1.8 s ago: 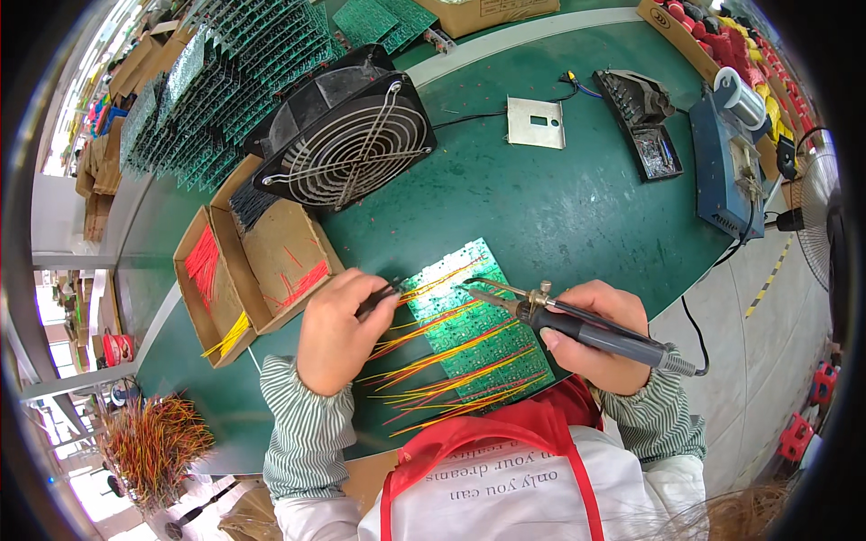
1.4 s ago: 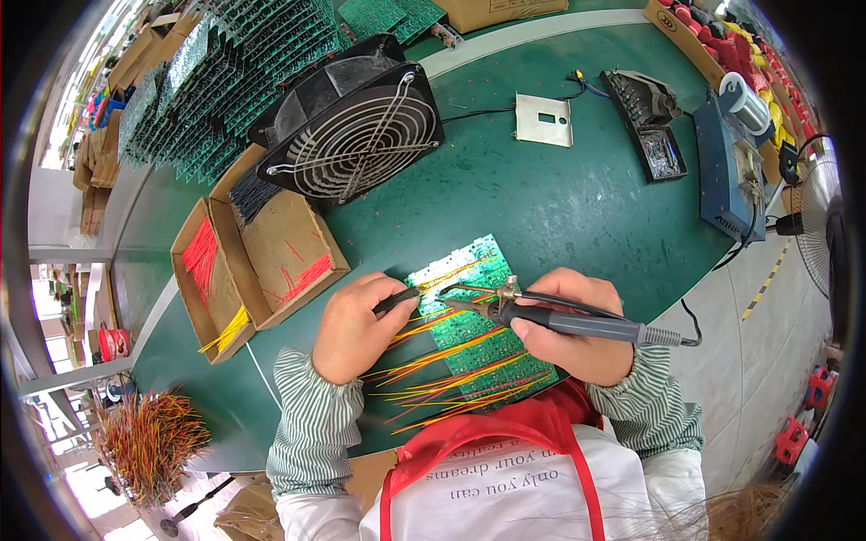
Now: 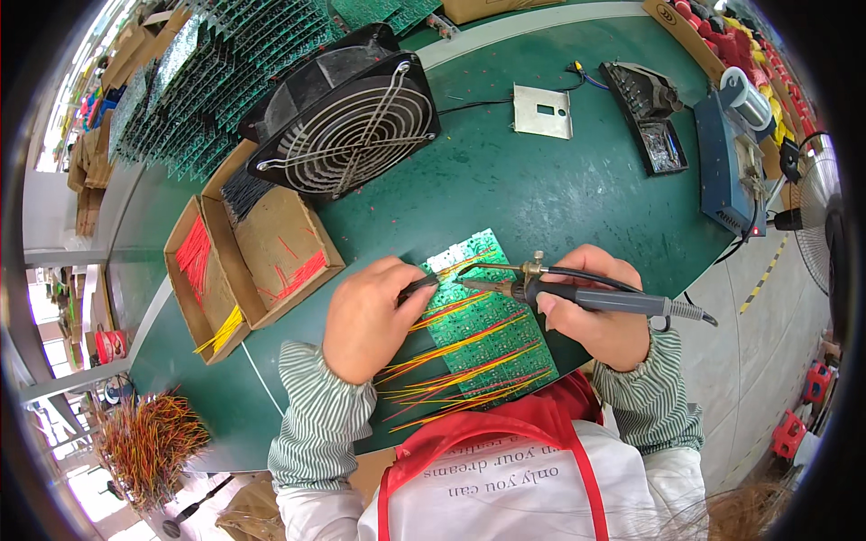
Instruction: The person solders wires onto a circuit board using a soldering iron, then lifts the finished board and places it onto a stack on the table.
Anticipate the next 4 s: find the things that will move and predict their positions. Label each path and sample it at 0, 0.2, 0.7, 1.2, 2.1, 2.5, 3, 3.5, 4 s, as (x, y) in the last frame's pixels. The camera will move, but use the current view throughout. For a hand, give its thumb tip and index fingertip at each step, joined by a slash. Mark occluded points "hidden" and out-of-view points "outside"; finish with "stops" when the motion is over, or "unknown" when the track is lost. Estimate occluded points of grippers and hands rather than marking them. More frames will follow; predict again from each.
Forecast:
soldering iron with grey handle: (575, 296) (572, 294) (579, 294) (596, 289) (609, 289) (616, 287) (609, 281) (622, 296) (571, 344)
bunch of black wires: (417, 285) (420, 281) (418, 283) (442, 272) (398, 231) (468, 260) (468, 258) (465, 260) (409, 330)
left hand: (425, 292)/(415, 280) (432, 288)/(423, 279) (431, 289)/(424, 282) (450, 278)/(442, 267) (392, 247)/(387, 238) (474, 266)/(464, 255) (476, 263)/(464, 252) (467, 267)/(458, 256) (423, 334)/(414, 325)
right hand: (542, 304)/(550, 287) (540, 300)/(547, 286) (547, 302)/(553, 285) (565, 293)/(573, 279) (579, 296)/(586, 278) (587, 287)/(595, 274) (579, 283)/(586, 268) (594, 298)/(600, 282) (538, 352)/(551, 334)

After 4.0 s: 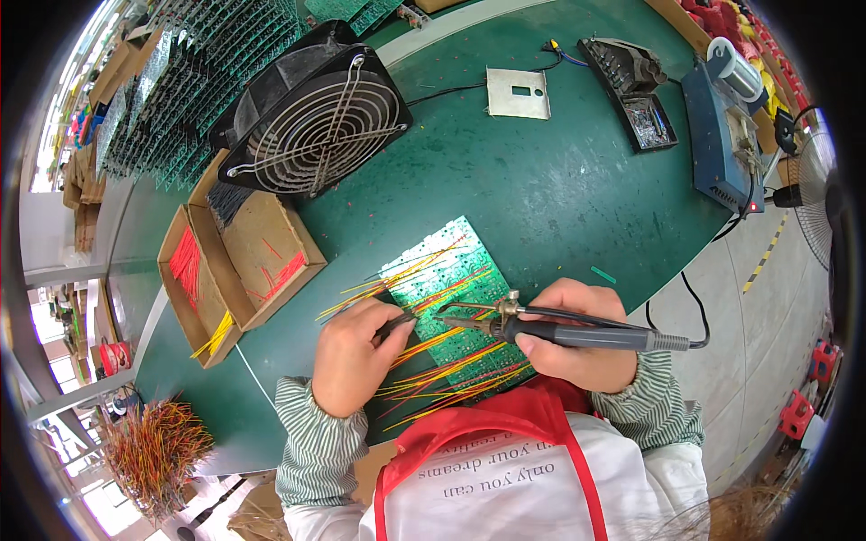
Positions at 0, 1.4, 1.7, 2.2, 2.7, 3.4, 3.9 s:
soldering iron with grey handle: (555, 333) (568, 319) (564, 320) (591, 315) (588, 309) (613, 307) hidden
bunch of black wires: (392, 325) (418, 311) (418, 309) (371, 288) (439, 297) (418, 288) (463, 283)
left hand: (406, 327)/(397, 319) (427, 313)/(416, 307) (429, 312)/(416, 306) (375, 292)/(365, 288) (448, 302)/(437, 294) (422, 287)/(414, 275) (473, 288)/(462, 279)
right hand: (521, 342)/(533, 322) (539, 328)/(547, 305) (535, 328)/(543, 305) (560, 324)/(569, 303) (559, 316)/(566, 296) (584, 313)/(590, 293) unknown

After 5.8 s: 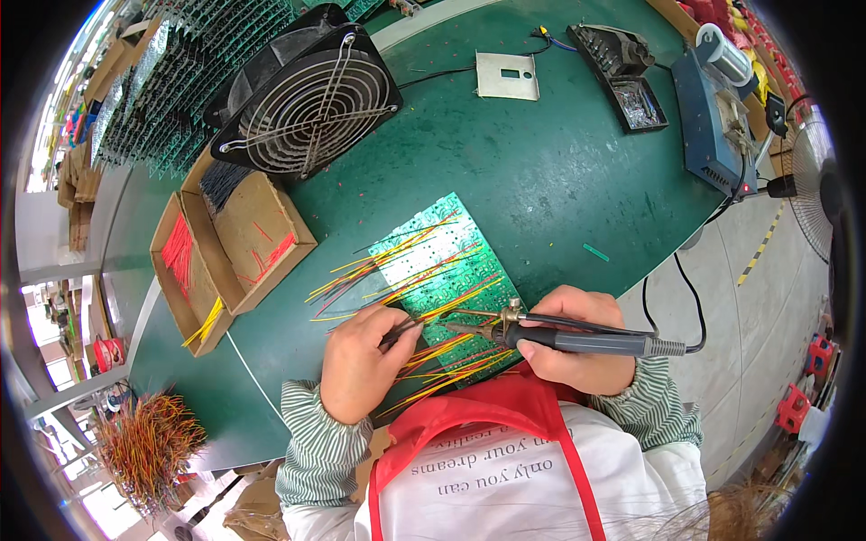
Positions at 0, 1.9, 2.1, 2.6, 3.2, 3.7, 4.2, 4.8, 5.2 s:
soldering iron with grey handle: (555, 339) (585, 327) (595, 328) (600, 318) (614, 321) (622, 311) (633, 318) (571, 368) (564, 365)
bunch of black wires: (399, 331) (428, 319) (348, 288) (452, 303) (385, 274) (473, 289) (469, 292) (420, 357) (421, 359)
left hand: (414, 331)/(404, 325) (432, 323)/(423, 313) (369, 303)/(359, 296) (459, 310)/(448, 305) (399, 286)/(392, 279) (479, 295)/(468, 289) (469, 297)/(460, 289) (432, 362)/(422, 356) (434, 362)/(425, 356)
right hand: (523, 346)/(535, 327) (552, 336)/(563, 316) (563, 335)/(576, 315) (571, 323)/(579, 303) (583, 326)/(593, 305) (593, 316)/(603, 296) (604, 322)/(615, 301) (542, 376)/(552, 355) (535, 373)/(547, 352)

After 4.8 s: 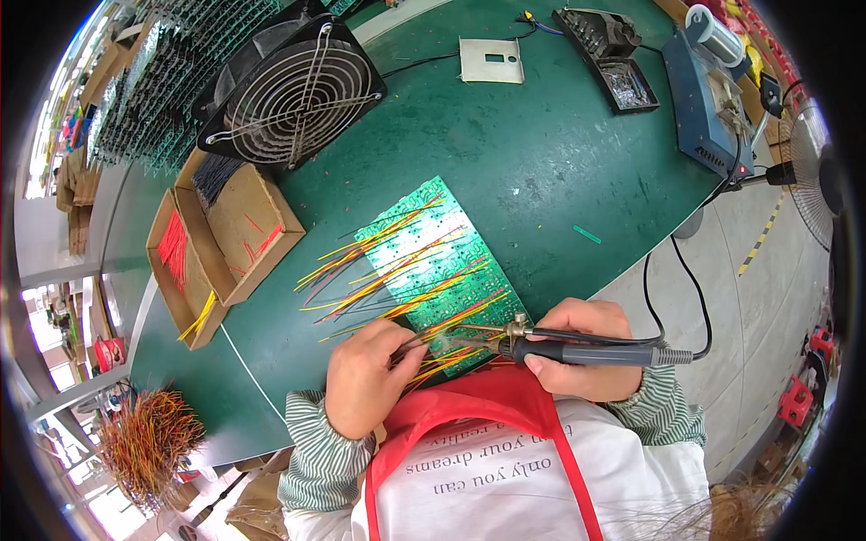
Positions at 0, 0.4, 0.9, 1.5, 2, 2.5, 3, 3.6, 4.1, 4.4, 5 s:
soldering iron with grey handle: (562, 353) (555, 351) (575, 350) (584, 344) (590, 341) (609, 336) (609, 335) (634, 328) (630, 326) (625, 325) (625, 357)
bunch of black wires: (409, 345) (410, 347) (375, 347) (428, 337) (428, 336) (454, 322) (458, 318) (480, 309) (479, 307) (480, 306) (382, 354)
left hand: (420, 350)/(410, 343) (423, 349)/(414, 344) (384, 342)/(375, 336) (440, 339)/(432, 333) (438, 339)/(429, 333) (459, 327)/(450, 321) (463, 325)/(454, 319) (475, 315)/(468, 310) (486, 310)/(477, 306) (487, 308)/(479, 306) (397, 351)/(390, 350)
right hand: (531, 361)/(541, 339) (524, 359)/(536, 337) (543, 358)/(555, 338) (553, 350)/(566, 333) (558, 348)/(570, 329) (578, 341)/(591, 321) (578, 339)/(588, 320) (603, 334)/(613, 314) (597, 331)/(610, 310) (596, 332)/(607, 311) (593, 363)/(607, 342)

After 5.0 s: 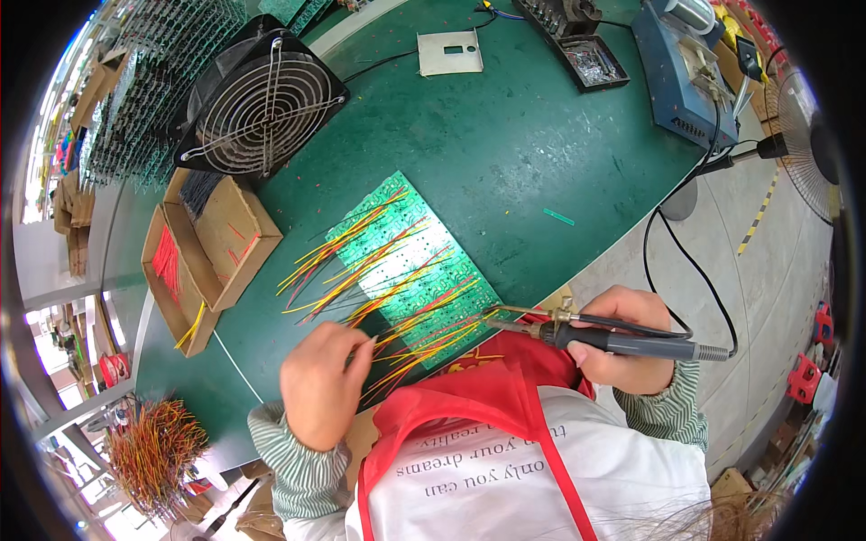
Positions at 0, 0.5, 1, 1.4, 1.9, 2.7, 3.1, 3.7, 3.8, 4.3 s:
soldering iron with grey handle: (605, 341) (555, 372) (555, 368) (554, 335) (528, 328) (470, 306) (484, 309) (548, 317) (543, 310) (552, 306)
bunch of black wires: (359, 349) (406, 372) (408, 369) hidden hidden hidden hidden hidden hidden hidden
left hand: (373, 345)/(366, 345) (418, 370)/(412, 366) (419, 369)/(412, 365) (351, 351)/(345, 346) (218, 193)/(216, 184) (205, 185)/(200, 177) (229, 153)/(228, 151) (206, 220)/(205, 217) (212, 213)/(210, 209) (208, 212)/(209, 211)
right hand: (571, 349)/(585, 326) (524, 379)/(533, 360) (524, 377)/(532, 356) (520, 348)/(528, 317) (492, 330)/(498, 296) (444, 319)/(443, 281) (457, 322)/(455, 284) (501, 321)/(515, 278) (505, 316)/(516, 274) (513, 317)/(529, 278)

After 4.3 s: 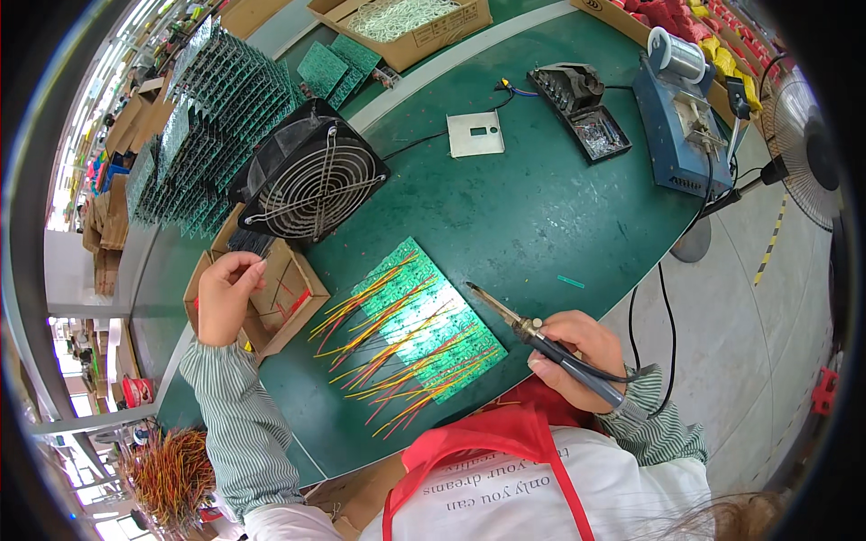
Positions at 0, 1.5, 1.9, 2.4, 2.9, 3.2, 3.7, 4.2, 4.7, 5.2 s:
soldering iron with grey handle: (563, 358) (561, 393) (574, 390) (562, 393) (589, 385) (585, 383) (583, 380) (608, 369) (604, 367) (589, 352)
small bunch of black wires: (253, 262) (435, 389) (435, 391) (435, 390) (425, 381) (455, 380) (454, 379) (480, 361) (480, 358) hidden
left hand: (261, 266)/(261, 264) (446, 391)/(440, 388) (445, 390)/(440, 387) (448, 389)/(440, 387) (437, 382)/(431, 380) (463, 380)/(459, 377) (462, 379)/(456, 376) (476, 369)/(470, 366) (480, 364)/(474, 362) (475, 371)/(467, 368)
right hand: (530, 368)/(544, 336) (534, 401)/(543, 384) (545, 400)/(553, 381) (536, 400)/(545, 384) (561, 393)/(567, 373) (559, 390)/(567, 370) (557, 387)/(565, 371) (581, 380)/(588, 358) (578, 376)/(584, 355) (560, 362)/(568, 341)

